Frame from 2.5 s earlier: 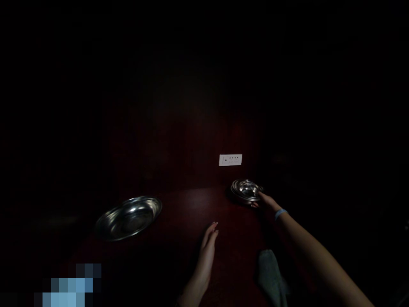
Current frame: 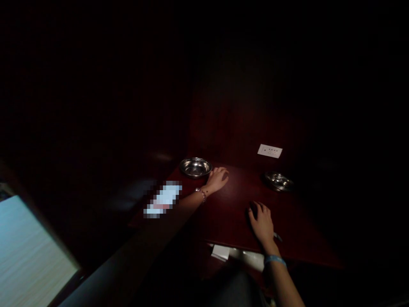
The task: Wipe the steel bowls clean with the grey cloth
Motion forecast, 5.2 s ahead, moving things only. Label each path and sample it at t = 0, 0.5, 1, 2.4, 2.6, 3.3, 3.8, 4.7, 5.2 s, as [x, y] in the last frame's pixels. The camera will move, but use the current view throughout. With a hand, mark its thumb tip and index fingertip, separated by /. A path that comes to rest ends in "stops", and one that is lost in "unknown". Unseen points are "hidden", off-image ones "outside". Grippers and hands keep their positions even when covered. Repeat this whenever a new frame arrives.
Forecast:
wide steel bowl: [196, 167] [195, 166] [196, 165] [238, 197] [236, 203] [232, 206] [231, 202] [232, 205] [234, 200]
grey cloth: [273, 235] [273, 235] [273, 235] [273, 235] [273, 235] [273, 235] [273, 235] [266, 212] [238, 208]
left hand: [228, 178]/[230, 176] [208, 174]/[205, 177] [206, 168]/[205, 170] [235, 213]/[234, 214] [234, 218]/[233, 219] [229, 224]/[229, 225] [218, 202]/[216, 191] [214, 202]/[218, 200] [220, 204]/[221, 194]
right hand: [251, 211]/[253, 203] [252, 210]/[251, 207] [253, 211]/[251, 209] [258, 212]/[259, 211] [259, 212]/[260, 211] [259, 212]/[259, 211] [260, 211]/[259, 208] [267, 223]/[269, 206] [243, 228]/[236, 207]

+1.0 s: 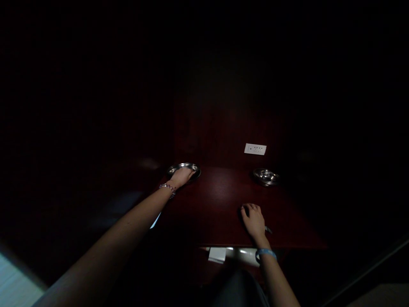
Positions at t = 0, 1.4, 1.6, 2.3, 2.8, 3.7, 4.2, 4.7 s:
wide steel bowl: [184, 171] [227, 196] [226, 203] [222, 206] [222, 202] [223, 205] [224, 201] [227, 202]
grey cloth: [265, 229] [265, 229] [265, 229] [265, 229] [265, 229] [256, 207] [228, 208] [238, 201]
left hand: [194, 172]/[194, 174] [226, 212]/[225, 213] [226, 218]/[224, 219] [221, 224]/[221, 226] [208, 205]/[205, 194] [204, 205]/[209, 203] [210, 207]/[211, 196] [210, 209]/[213, 197]
right hand: [244, 208]/[242, 207] [249, 208]/[250, 207] [249, 208]/[251, 207] [250, 209]/[250, 208] [251, 207]/[250, 204] [256, 217]/[257, 200] [235, 227]/[227, 207] [241, 214]/[233, 202]

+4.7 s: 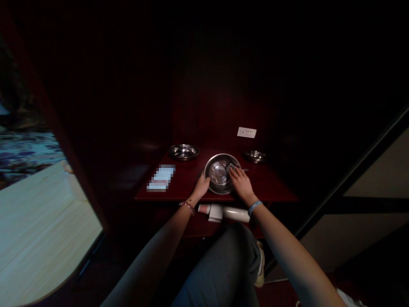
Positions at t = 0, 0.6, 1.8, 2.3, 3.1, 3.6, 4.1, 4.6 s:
grey cloth: [232, 171] [219, 185] [221, 170] [212, 182] [226, 171] [218, 188] [222, 169] [225, 156]
right hand: [234, 180]/[228, 172] [219, 191]/[218, 184] [217, 178]/[220, 165] [212, 184]/[209, 177] [228, 178]/[225, 167] [218, 189]/[211, 186] [226, 177]/[219, 173] [227, 168]/[217, 162]

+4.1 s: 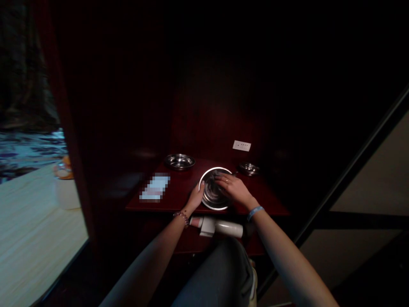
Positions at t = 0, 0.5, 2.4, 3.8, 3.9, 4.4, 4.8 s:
grey cloth: [217, 181] [221, 168] [220, 184] [219, 195] [220, 193] [222, 184] [210, 195]
right hand: [221, 189]/[215, 184] [223, 180]/[213, 173] [218, 187]/[217, 177] [226, 197]/[224, 193] unknown

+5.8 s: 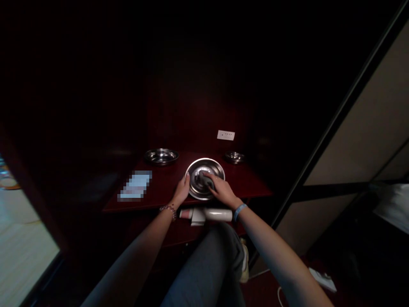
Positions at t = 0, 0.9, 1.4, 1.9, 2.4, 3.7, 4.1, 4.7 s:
grey cloth: [208, 179] [204, 188] [202, 193] [205, 167] [204, 193] [205, 197] [214, 183] [194, 200]

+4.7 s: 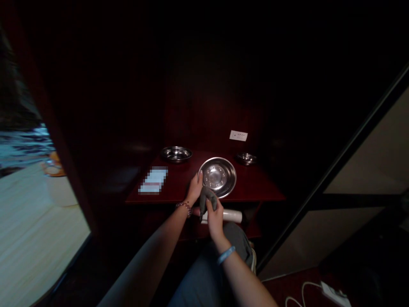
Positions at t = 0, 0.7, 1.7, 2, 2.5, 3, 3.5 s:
grey cloth: [207, 199] [205, 201] [203, 205] [207, 203] [227, 188] [227, 178] [228, 172]
right hand: [209, 201]/[209, 192] [206, 210]/[205, 196] [206, 219]/[198, 200] [211, 217]/[206, 200] [223, 190]/[222, 186] [227, 170]/[231, 173] [229, 171]/[231, 168]

